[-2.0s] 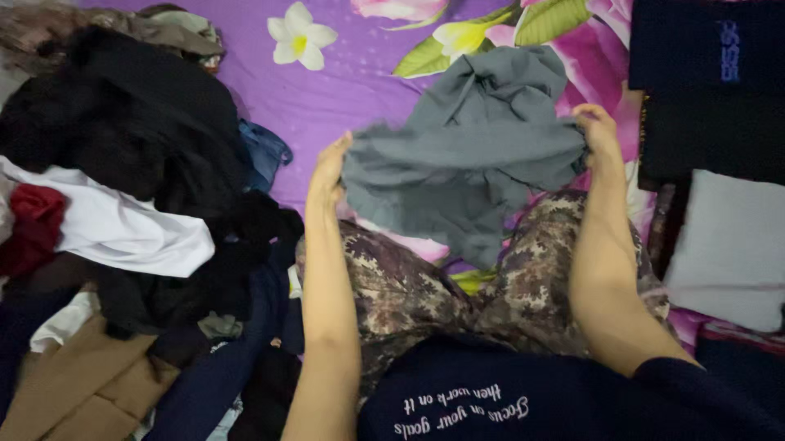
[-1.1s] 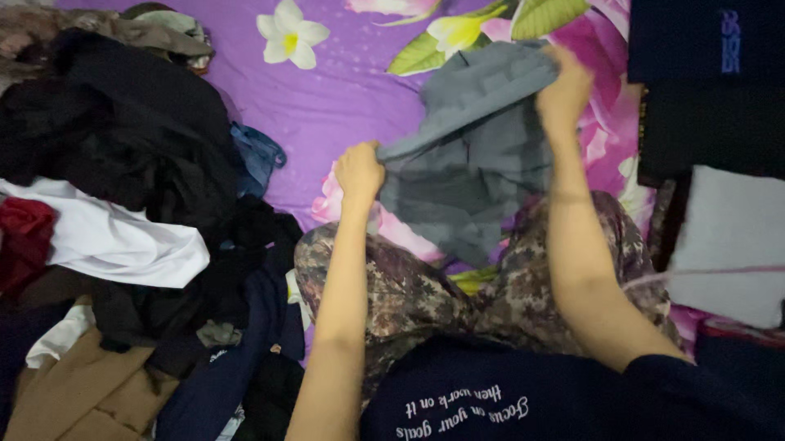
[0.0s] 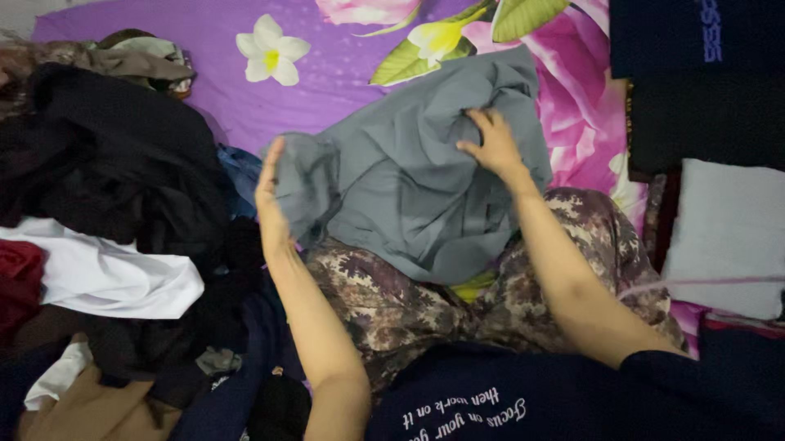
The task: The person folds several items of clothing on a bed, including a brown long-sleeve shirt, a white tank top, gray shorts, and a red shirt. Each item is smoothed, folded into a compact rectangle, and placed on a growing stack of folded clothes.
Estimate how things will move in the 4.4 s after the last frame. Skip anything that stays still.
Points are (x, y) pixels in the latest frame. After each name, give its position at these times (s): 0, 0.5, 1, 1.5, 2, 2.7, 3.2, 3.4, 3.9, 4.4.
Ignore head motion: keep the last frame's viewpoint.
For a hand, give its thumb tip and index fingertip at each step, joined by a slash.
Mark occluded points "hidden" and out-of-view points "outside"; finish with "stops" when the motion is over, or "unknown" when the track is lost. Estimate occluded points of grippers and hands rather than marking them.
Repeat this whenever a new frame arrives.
gray cloth with pleated edge: (417, 172) (417, 170) (437, 175) (428, 184) (457, 162) (444, 161) (434, 156) (429, 163) (422, 176) (426, 169)
left hand: (286, 179)/(281, 142) (378, 172)/(370, 171) (401, 225)/(400, 225) (350, 170)/(354, 160) (419, 126)/(410, 107) (407, 124)/(387, 116) (407, 173)/(415, 183) (401, 188)/(412, 193) (407, 194)/(415, 209) (394, 207)/(408, 216)
right hand: (460, 143)/(469, 112) (412, 236)/(407, 235) (580, 125)/(583, 117) (516, 94)/(538, 76) (630, 3)/(620, 14) (527, 75)/(515, 76) (430, 175)/(429, 160) (428, 183)/(428, 169) (428, 159)/(436, 160) (412, 215)/(404, 208)

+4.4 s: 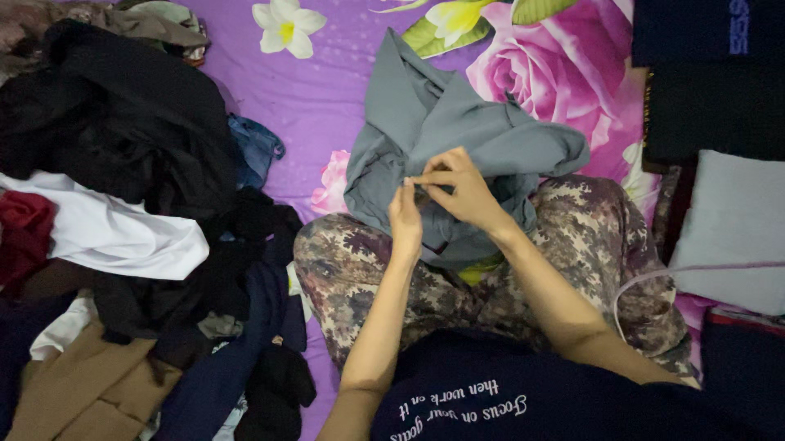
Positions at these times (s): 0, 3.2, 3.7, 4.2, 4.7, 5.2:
gray cloth with pleated edge: (444, 145) (464, 69) (540, 95) (520, 134) (516, 144) (516, 137)
left hand: (409, 183)/(422, 193) (332, 64)/(326, 36) (357, 165)/(356, 152) (359, 81)/(358, 67) (341, 69)/(348, 46) (390, 184)/(387, 164)

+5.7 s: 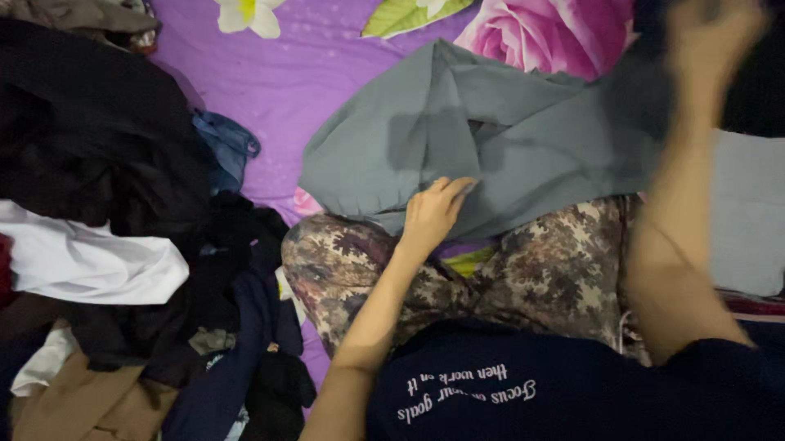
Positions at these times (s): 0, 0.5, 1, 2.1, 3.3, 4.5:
gray cloth with pleated edge: (485, 141) (467, 143) (448, 150) (450, 147) (459, 154) (451, 155)
left hand: (463, 197)/(468, 181) (429, 208)/(422, 178) (276, 124)/(283, 119) (311, 109)/(318, 106) (388, 162)/(389, 153) (345, 181)/(329, 171)
right hand: (686, 19)/outside (455, 195)/(449, 184) (461, 167)/(457, 161) (388, 174)/(386, 155) (398, 144)/(399, 139) (531, 75)/(532, 75)

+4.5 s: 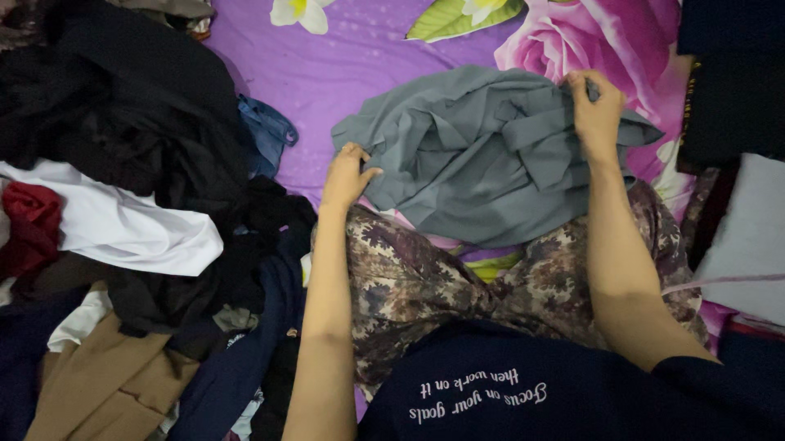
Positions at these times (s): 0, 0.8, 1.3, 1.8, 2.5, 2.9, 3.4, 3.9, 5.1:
gray cloth with pleated edge: (485, 149) (495, 153) (484, 117) (480, 111) (486, 153) (483, 160) (440, 149) (434, 157) (493, 153)
left hand: (378, 169)/(364, 159) (215, 106)/(212, 92) (132, 9)/outside (203, 138)/(198, 133) (472, 231)/(470, 234) (452, 207)/(457, 208) (344, 181)/(366, 170) (340, 195)/(351, 196) (386, 118)/(364, 88)

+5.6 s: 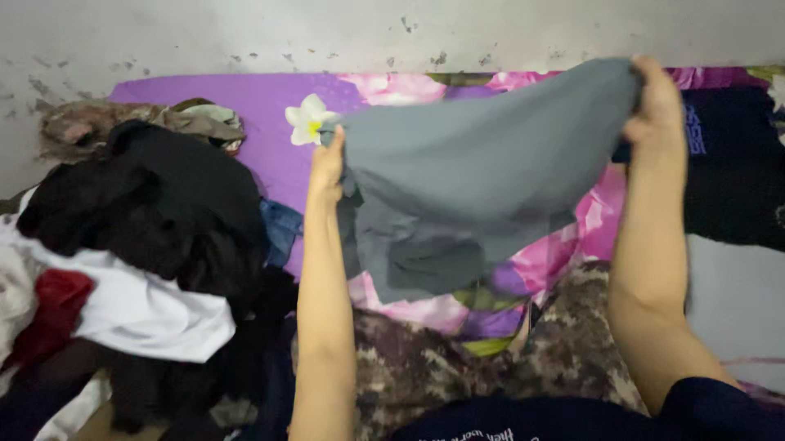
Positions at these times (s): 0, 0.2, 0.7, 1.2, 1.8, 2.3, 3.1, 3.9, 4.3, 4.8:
gray cloth with pleated edge: (472, 178) (464, 163) (518, 60) (465, 172) (464, 171) (462, 198) (453, 168) (454, 193) (449, 178) (448, 168)
left hand: (339, 121)/(339, 119) (322, 64)/(318, 69) (330, 56)/(327, 61) (374, 233)/(362, 234) (357, 251)/(351, 227) (353, 276)/(342, 264) (363, 199)/(337, 176) (356, 254)/(356, 245) (349, 163)/(336, 159) (356, 140)/(343, 136)
right hand: (637, 51)/(621, 52) (635, 27)/(616, 23) (742, 51)/(722, 30) (570, 222)/(581, 221) (585, 242)/(573, 237) (583, 267)/(585, 249) (557, 179)/(570, 167) (562, 257)/(564, 250) (559, 149)/(559, 153) (544, 136)/(550, 138)

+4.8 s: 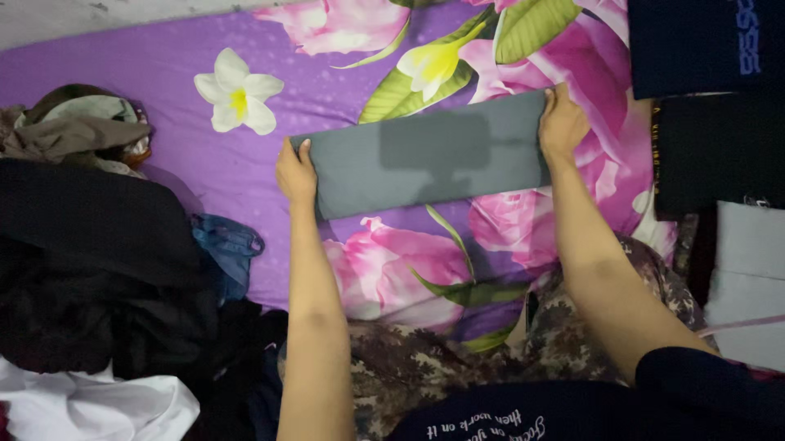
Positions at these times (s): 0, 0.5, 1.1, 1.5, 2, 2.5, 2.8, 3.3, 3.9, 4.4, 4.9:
gray cloth with pleated edge: (429, 156) (428, 158) (457, 191) (448, 195) (405, 210) (394, 199) (397, 202) (355, 202) (353, 195) (354, 207) (368, 274)
left hand: (306, 138)/(287, 135) (325, 234)/(331, 191) (295, 192)/(268, 179) (385, 191)/(379, 174) (427, 189)/(445, 171) (407, 198)/(392, 170) (439, 195)/(420, 170) (387, 198)/(391, 184) (367, 218)/(366, 211) (332, 216)/(311, 214) (331, 300)/(354, 273)
right hand: (548, 93)/(555, 95) (542, 195)/(536, 161) (628, 121)/(636, 111) (580, 154)/(591, 158) (483, 164)/(491, 154) (437, 198)/(435, 172) (450, 191)/(456, 158) (379, 184)/(392, 157) (351, 212)/(336, 185) (377, 189)/(391, 158) (418, 301)/(382, 288)

